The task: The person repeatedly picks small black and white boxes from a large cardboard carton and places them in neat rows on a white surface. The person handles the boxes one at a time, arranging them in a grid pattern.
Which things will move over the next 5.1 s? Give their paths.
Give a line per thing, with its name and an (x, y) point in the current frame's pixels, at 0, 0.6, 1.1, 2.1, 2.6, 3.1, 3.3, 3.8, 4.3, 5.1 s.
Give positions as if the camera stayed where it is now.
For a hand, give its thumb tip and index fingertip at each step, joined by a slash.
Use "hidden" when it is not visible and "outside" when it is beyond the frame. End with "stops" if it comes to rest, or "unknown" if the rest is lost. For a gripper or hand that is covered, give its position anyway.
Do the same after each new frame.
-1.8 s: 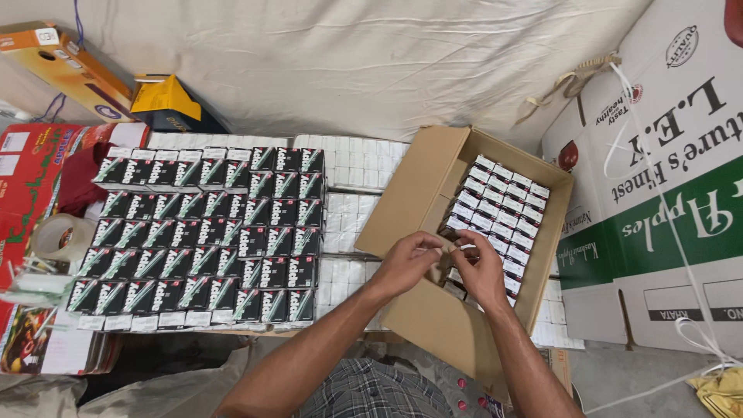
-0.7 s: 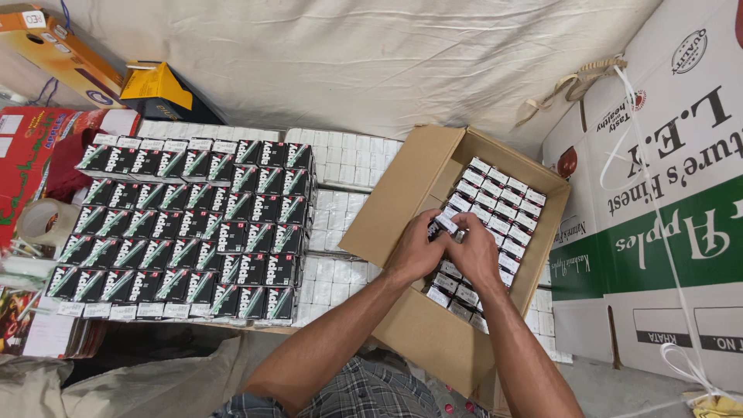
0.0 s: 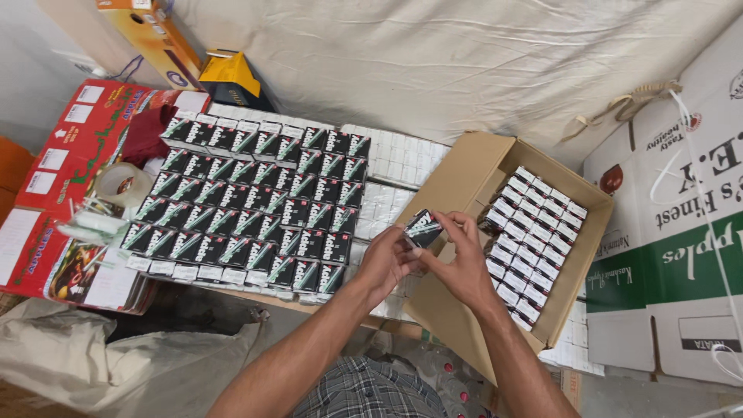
small black and white box: (423, 229) (304, 241) (283, 242) stops
small black and white box: hidden hidden hidden hidden hidden hidden hidden (497, 221) (495, 224) (461, 224)
left hand: (404, 228)/(411, 228) (283, 249)/(289, 239) (266, 250)/(269, 240) (275, 257)/(268, 238) (294, 234)/(284, 213) (412, 222)/(412, 199) (461, 230)/(464, 205) (509, 231)/(493, 208) (502, 231)/(491, 211) (460, 223)/(452, 196)
right hand: (416, 252)/(435, 212) (299, 262)/(315, 213) (274, 257)/(274, 222) (326, 268)/(337, 245) (370, 247)/(377, 224) (460, 249)/(468, 227) (485, 254)/(495, 229) (503, 232)/(511, 218) (497, 236)/(506, 220) (473, 213)/(473, 206)

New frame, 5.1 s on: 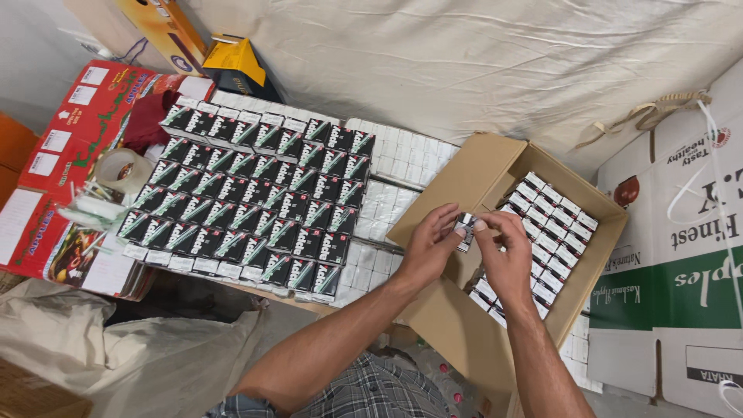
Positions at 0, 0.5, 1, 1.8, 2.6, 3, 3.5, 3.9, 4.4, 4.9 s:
small black and white box: (463, 232) (366, 265) (322, 283) stops
small black and white box: hidden hidden hidden hidden hidden hidden hidden (514, 222) (521, 211) (488, 225)
left hand: (462, 232)/(456, 202) (344, 262)/(354, 252) (307, 302)/(305, 280) (303, 296)/(305, 287) (383, 270)/(394, 246) (472, 265)/(487, 252) (518, 259)/(511, 222) (520, 249)/(502, 220) (520, 239)/(525, 208) (485, 246)/(491, 220)
right hand: (476, 223)/(476, 215) (355, 294)/(378, 243) (321, 308)/(326, 272) (318, 302)/(319, 277) (431, 265)/(440, 244) (493, 260)/(504, 243) (511, 235)/(521, 221) (506, 236)/(519, 222) (520, 212)/(532, 213) (494, 223)/(504, 227)

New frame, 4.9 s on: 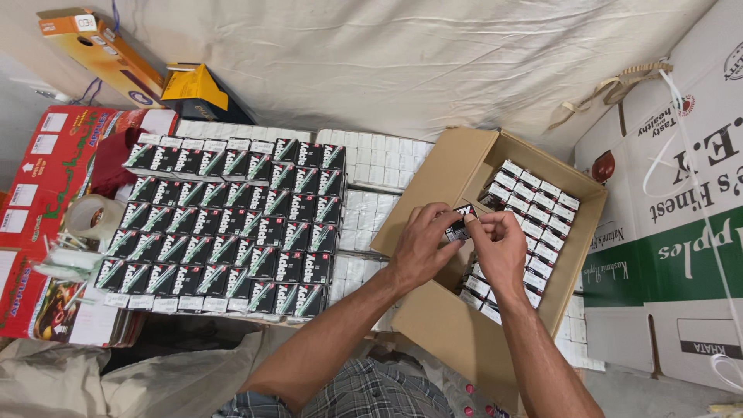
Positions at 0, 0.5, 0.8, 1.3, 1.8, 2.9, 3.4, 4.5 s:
small black and white box: (460, 222) (402, 235) (339, 264) (275, 299) (276, 300) stops
left hand: (460, 244)/(462, 217) (386, 241)/(388, 224) (313, 268)/(325, 252) (257, 311)/(255, 296) (255, 309)/(262, 299) (258, 308)/(263, 300) (249, 303)/(250, 291) (482, 230)/(480, 205)
right hand: (466, 219)/(477, 222) (391, 259)/(406, 221) (330, 293)/(342, 246) (269, 321)/(270, 282) (266, 321)/(267, 282) (294, 325)/(300, 285) (297, 316)/(306, 278) (490, 229)/(498, 217)

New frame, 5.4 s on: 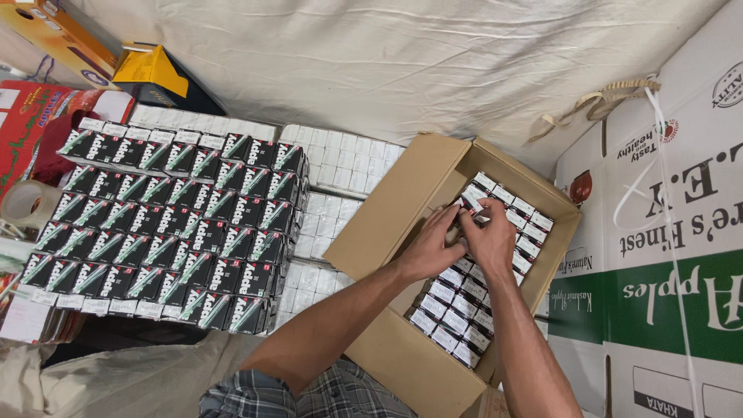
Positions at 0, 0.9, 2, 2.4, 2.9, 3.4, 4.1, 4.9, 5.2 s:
small black and white box: (470, 206) (354, 248) (170, 311) (188, 304) stops
left hand: (460, 249)/(458, 208) (330, 253)/(349, 243) (138, 339)/(146, 307) (156, 329)/(163, 303) (156, 326)/(161, 303) (177, 305)/(187, 288) (409, 267)/(421, 234) (479, 209)/(468, 193) (476, 209)/(457, 196)
right hand: (462, 214)/(478, 206) (345, 287)/(371, 236) (154, 337)/(154, 304) (168, 336)/(174, 301) (165, 336)/(176, 300) (233, 303)/(235, 274) (433, 256)/(446, 231) (470, 208)/(484, 188) (464, 206)/(481, 194)

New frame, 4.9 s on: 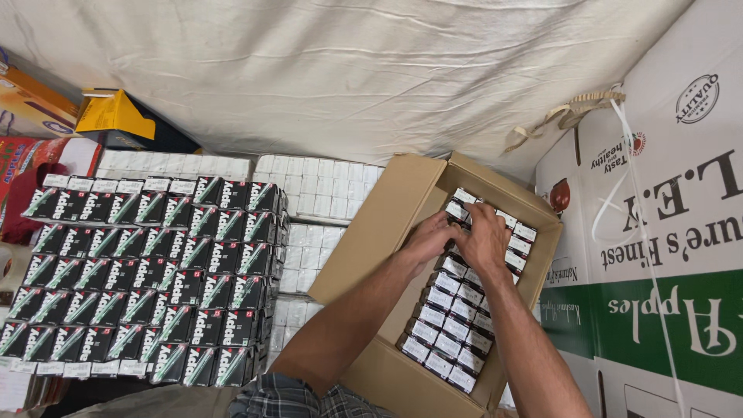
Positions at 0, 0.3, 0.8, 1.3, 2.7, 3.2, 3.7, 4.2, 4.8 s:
small black and white box: (456, 214) (452, 218) (447, 228) (393, 254) (164, 249) (181, 242) stops
left hand: (460, 233)/(449, 214) (457, 232)/(438, 216) (463, 248)/(452, 215) (375, 258)/(387, 254) (35, 288)/(111, 273) (68, 267)/(124, 257) (75, 271)/(125, 257) (92, 312)/(110, 270) (294, 352)/(314, 294)
right hand: (451, 228)/(465, 207) (445, 227)/(461, 213) (462, 227)/(460, 224) (412, 261)/(396, 279) (118, 284)/(122, 246) (140, 270)/(138, 232) (141, 263)/(139, 230) (170, 299)/(164, 259) (349, 319)/(349, 284)

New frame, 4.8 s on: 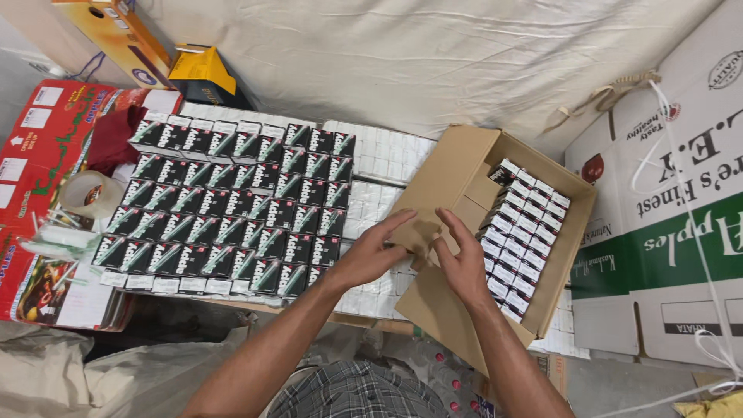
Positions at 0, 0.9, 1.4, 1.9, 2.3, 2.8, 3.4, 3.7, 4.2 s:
small black and white box: hidden hidden (502, 177) (513, 172) (520, 182) (436, 179) (309, 198) (251, 205) (239, 202)
left hand: (401, 254)/(416, 210) (513, 199)/(501, 175) (510, 193)/(498, 168) (515, 199)/(503, 167) (514, 196)/(522, 168) (427, 179)/(436, 177) (289, 201)/(301, 209) (200, 204)/(228, 191) (189, 197)/(220, 189)
right hand: (437, 239)/(440, 208) (517, 187)/(527, 168) (496, 189)/(502, 170) (516, 174)/(535, 156) (532, 180)/(531, 173) (467, 183)/(470, 153) (308, 224)/(315, 178) (256, 223)/(266, 188) (240, 219)/(253, 184)

